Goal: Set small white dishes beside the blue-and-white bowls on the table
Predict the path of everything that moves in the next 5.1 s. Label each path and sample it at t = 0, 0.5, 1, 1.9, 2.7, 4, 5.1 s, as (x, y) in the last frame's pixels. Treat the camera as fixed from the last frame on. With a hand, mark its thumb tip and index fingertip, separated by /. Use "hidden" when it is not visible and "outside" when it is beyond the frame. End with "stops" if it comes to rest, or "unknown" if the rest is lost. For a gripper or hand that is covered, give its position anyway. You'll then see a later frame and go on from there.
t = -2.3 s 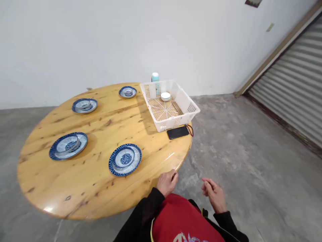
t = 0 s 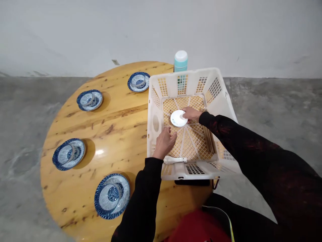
small white dish: (179, 118) (182, 137) (182, 131) (108, 153) (116, 136) (104, 158) (147, 198)
right hand: (183, 119)/(180, 116) (187, 136)/(180, 132) (186, 133)/(183, 131) (116, 154)/(113, 152) (121, 138)/(119, 136) (114, 161)/(118, 159) (153, 200)/(155, 199)

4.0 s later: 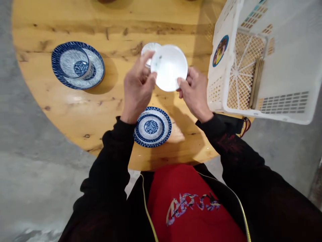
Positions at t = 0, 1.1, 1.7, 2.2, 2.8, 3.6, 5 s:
small white dish: (169, 68) (186, 134) stops
left hand: (155, 76)/(156, 56) (182, 139)/(181, 142) (180, 139)/(180, 141) (175, 159)/(173, 158) (169, 181)/(168, 177) (94, 206)/(100, 194) (71, 159)/(81, 155)
right hand: (177, 79)/(178, 79) (193, 136)/(191, 136) (191, 135)/(190, 135) (207, 155)/(202, 153) (195, 168)/(191, 165) (130, 189)/(127, 188) (99, 150)/(97, 150)

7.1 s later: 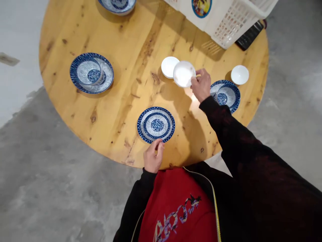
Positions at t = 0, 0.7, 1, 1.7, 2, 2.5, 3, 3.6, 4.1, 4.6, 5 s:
small white dish: (184, 74) (187, 120) stops
small white dish: (170, 67) (170, 67) (170, 67) (170, 67) (170, 67) (170, 67) (170, 67) (171, 66) (170, 68) (169, 58) (139, 103)
left hand: (162, 144)/(163, 141) (186, 137)/(182, 126) (186, 137)/(181, 126) (185, 140)/(180, 128) (186, 139)/(181, 128) (184, 142)/(182, 132) (181, 132)/(184, 129) (163, 71)/(162, 70) (162, 71)/(160, 69) (157, 63)/(156, 53) (129, 111)/(130, 105)
right hand: (195, 82)/(194, 81) (195, 122)/(194, 118) (194, 123)/(195, 119) (194, 122)/(194, 118) (194, 121)/(194, 117) (195, 120)/(196, 118) (201, 108)/(202, 106) (178, 70)/(179, 71) (179, 73)/(180, 71) (178, 64)/(178, 62) (149, 107)/(151, 110)

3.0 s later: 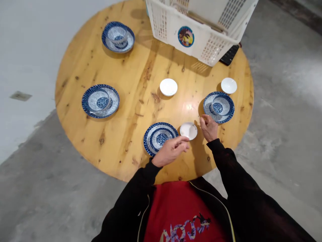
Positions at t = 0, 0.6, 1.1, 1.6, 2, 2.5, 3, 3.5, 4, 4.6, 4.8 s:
small white dish: (169, 87) (168, 87) (168, 88) (167, 82) (147, 123) (102, 185) (115, 141) (120, 126) (121, 126) (118, 127) (118, 127)
left hand: (186, 144)/(189, 141) (163, 91)/(161, 91) (161, 91)/(159, 89) (157, 87)/(156, 79) (138, 131)/(138, 125) (90, 191)/(96, 188) (107, 158)/(110, 144) (110, 140)/(115, 128) (103, 144)/(113, 137) (69, 122)/(83, 122) (55, 114)/(71, 116)
right hand: (201, 118)/(201, 117) (175, 89)/(176, 89) (175, 91)/(176, 89) (175, 85)/(175, 83) (155, 125)/(157, 128) (106, 190)/(110, 189) (116, 148)/(120, 148) (121, 132)/(122, 134) (122, 132)/(127, 132) (132, 112)/(134, 113) (146, 103)/(145, 103)

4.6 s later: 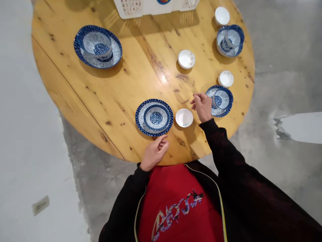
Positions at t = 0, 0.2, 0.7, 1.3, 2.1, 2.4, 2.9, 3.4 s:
small white dish: (187, 59) (187, 59) (187, 59) (173, 63) (119, 84) stops
left hand: (169, 144)/(169, 137) (156, 148)/(158, 142) (145, 142)/(148, 137) (132, 105)/(135, 102) (108, 88)/(113, 89) (108, 88)/(112, 89) stops
right hand: (195, 95)/(193, 96) (190, 81)/(188, 83) (189, 67)/(189, 69) (176, 68)/(176, 69) (127, 84)/(126, 86) (127, 84)/(127, 87) (127, 83)/(129, 86) (126, 81)/(130, 84)

